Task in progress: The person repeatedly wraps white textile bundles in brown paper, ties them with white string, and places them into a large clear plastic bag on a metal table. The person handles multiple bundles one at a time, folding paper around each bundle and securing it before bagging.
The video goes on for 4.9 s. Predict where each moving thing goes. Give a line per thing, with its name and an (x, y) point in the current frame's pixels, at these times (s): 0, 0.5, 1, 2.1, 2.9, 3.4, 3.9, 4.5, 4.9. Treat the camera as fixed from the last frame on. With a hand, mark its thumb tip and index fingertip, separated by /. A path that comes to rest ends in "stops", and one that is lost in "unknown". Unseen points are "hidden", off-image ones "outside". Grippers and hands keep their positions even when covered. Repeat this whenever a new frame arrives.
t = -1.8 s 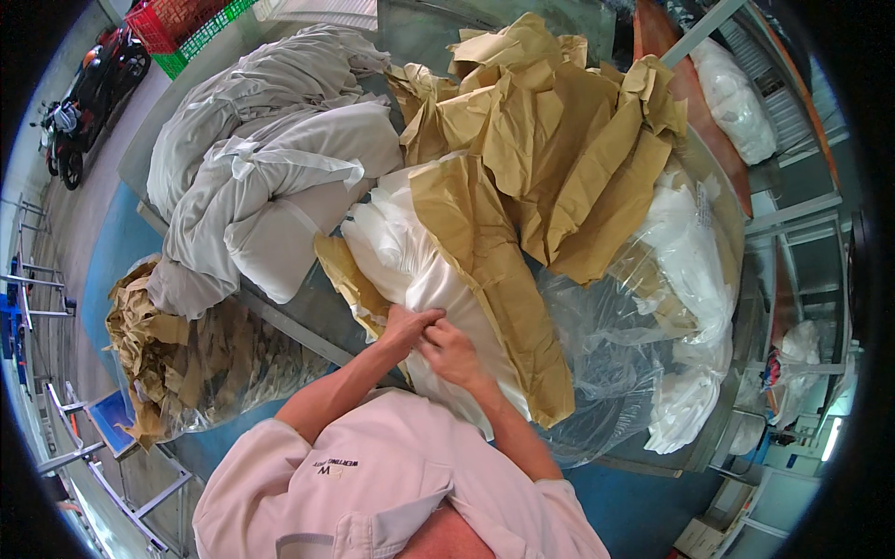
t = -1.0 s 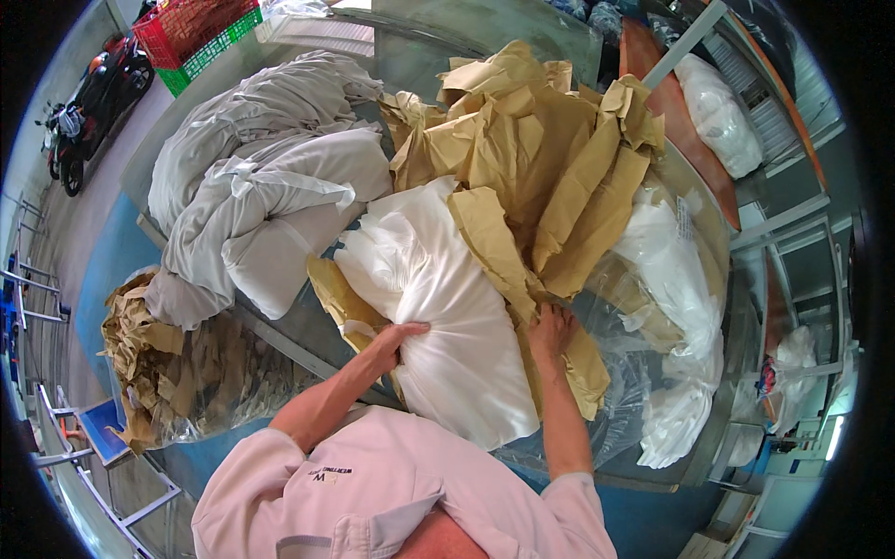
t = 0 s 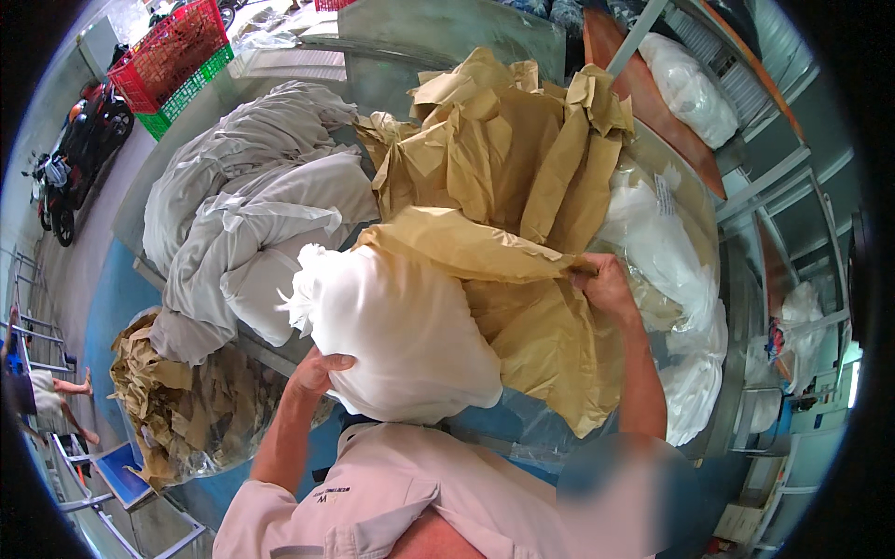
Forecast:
white fabric bundle: (394, 333) (356, 322) (274, 305) (330, 273) (254, 300) (248, 375) (237, 393) (287, 370) (453, 336)
brown paper sheet: (529, 300) (535, 268) (538, 236) (529, 131) (524, 147) stops
white tie string: hidden hidden (435, 327) (435, 327) (440, 211) (463, 261) (455, 251) (444, 306) (506, 326)
left hand: (348, 363)/(361, 326) (301, 377)/(308, 315) (177, 368)/(193, 305) (268, 336)/(283, 307) (261, 365)/(276, 338) (163, 431)/(170, 385) (154, 437)/(162, 397) (178, 392)/(188, 350) (272, 235)/(307, 215)
right hand: (572, 279)/(567, 266) (622, 248)/(615, 236) (652, 168)/(642, 160) (651, 131)/(646, 134) (433, 234)/(437, 228) (390, 354)/(382, 349) (385, 264)/(384, 245) (429, 334)/(415, 327) (498, 358)/(455, 331)

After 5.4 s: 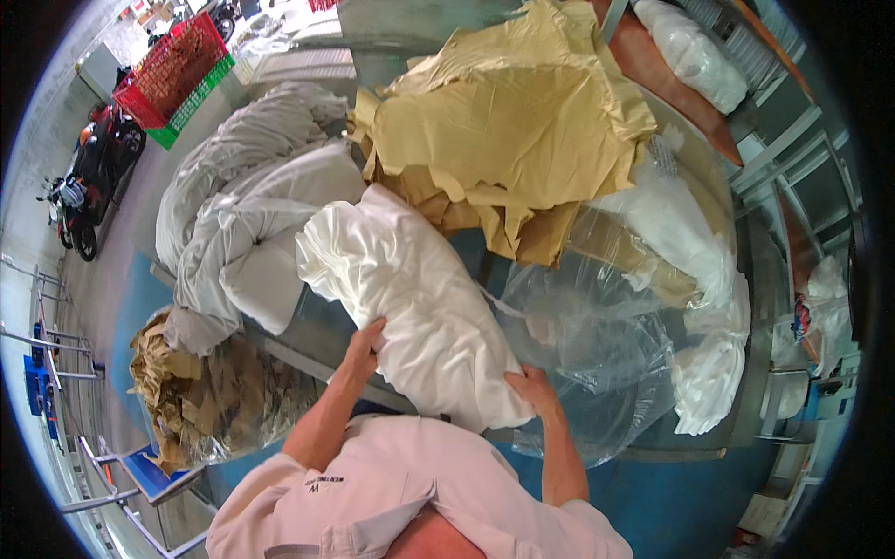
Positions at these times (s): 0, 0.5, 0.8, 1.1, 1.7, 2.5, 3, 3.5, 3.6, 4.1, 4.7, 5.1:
white tie string: (501, 306) (490, 295) (483, 287) (467, 273) (377, 313) (369, 319) (369, 303) (407, 304) (396, 302) (372, 281) (376, 289) (401, 299)
left hand: (384, 319)/(388, 318) (353, 368)/(344, 355) (344, 355)/(342, 356) (329, 356)/(331, 355) (386, 290)/(377, 293) (384, 304)/(390, 314) (374, 291)/(380, 297) (318, 314)/(328, 317) (309, 301)/(324, 301) (356, 250)/(364, 263) (382, 261)/(382, 267) (392, 310)/(399, 310)
right hand: (509, 372)/(513, 370) (514, 301)/(507, 307) (528, 294)/(525, 296) (525, 246)/(521, 248) (397, 327)/(403, 324) (394, 305)/(387, 302) (386, 300)/(384, 299) (519, 258)/(512, 270) (512, 249)/(500, 263) (408, 268)/(404, 276) (397, 306)/(400, 308) (398, 310)/(395, 312)

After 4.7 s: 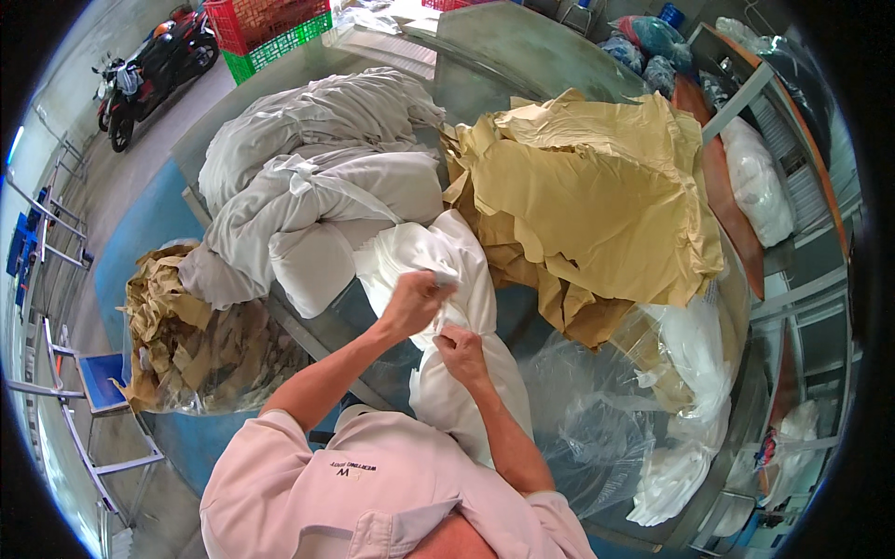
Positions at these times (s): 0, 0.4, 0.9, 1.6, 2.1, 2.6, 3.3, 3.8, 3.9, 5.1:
white fabric bundle: (445, 324) (445, 324) (445, 324) (457, 340) (464, 360) (684, 448) (690, 460) stops
white tie string: (439, 319) (454, 334) (456, 324) (474, 342) (474, 342) (474, 342) hidden hidden hidden hidden
large clear plastic bag: (608, 391) (608, 391) (608, 391) (608, 391) (608, 391) (608, 391) (608, 391) (630, 392) (635, 391) (630, 353)
paper-wrapped white fabric bundle: (682, 349) (682, 349) (682, 349) (682, 349) (682, 349) (682, 349) (682, 349) (682, 349) (682, 349) (642, 353)
left hand: (450, 293)/(445, 297) (434, 337)/(438, 338) (433, 324)/(435, 323) (407, 326)/(396, 310) (399, 314)/(430, 309) (679, 384)/(694, 367) (555, 422)/(601, 398) (632, 398)/(641, 395) (640, 425)/(646, 421) (567, 459)/(581, 448)
right hand: (438, 335)/(440, 337) (442, 341)/(437, 341) (447, 329)/(452, 325) (474, 379)/(504, 363) (478, 441)/(487, 406) outside/(683, 543) (652, 487)/(672, 491) (576, 424)/(588, 410) (607, 402)/(625, 392) (684, 347)/(689, 351)

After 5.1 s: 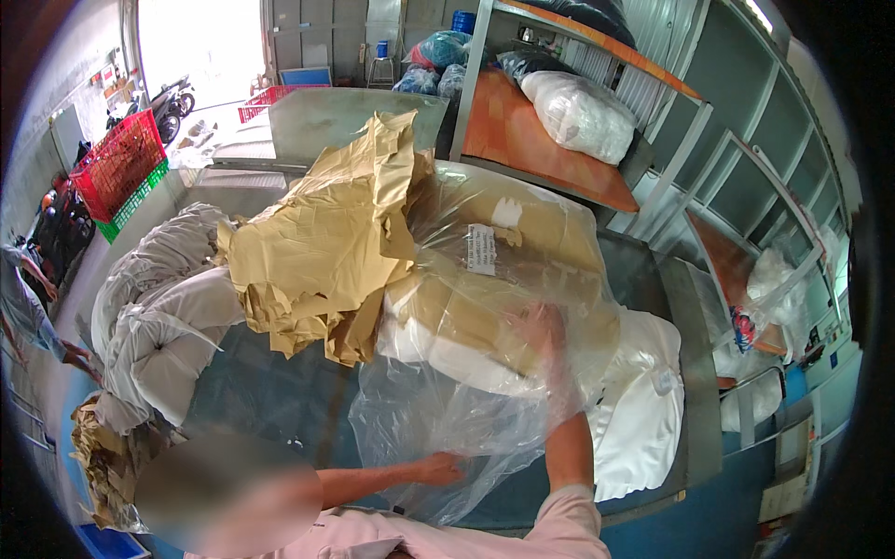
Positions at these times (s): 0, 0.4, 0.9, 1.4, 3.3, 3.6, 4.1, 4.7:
large clear plastic bag: (468, 349) (470, 355) (466, 360) (461, 379) (453, 405) stops
paper-wrapped white fabric bundle: (482, 342) (467, 390) (442, 433) (431, 463) (311, 410) (286, 418) (291, 418) (287, 408)
left hand: (458, 479)/(471, 463) (420, 422)/(429, 422) (331, 408)/(356, 406) (313, 433)/(340, 425) (237, 406)/(254, 411) (219, 409)/(241, 412) (218, 389)/(242, 394) (227, 393)/(255, 396)
right hand: (506, 311)/(524, 312) (500, 352)/(512, 346) (476, 419)/(481, 406) (463, 447)/(460, 442) (304, 421)/(322, 415) (329, 423)/(327, 428) (295, 408)/(317, 407) (228, 456)/(231, 410)

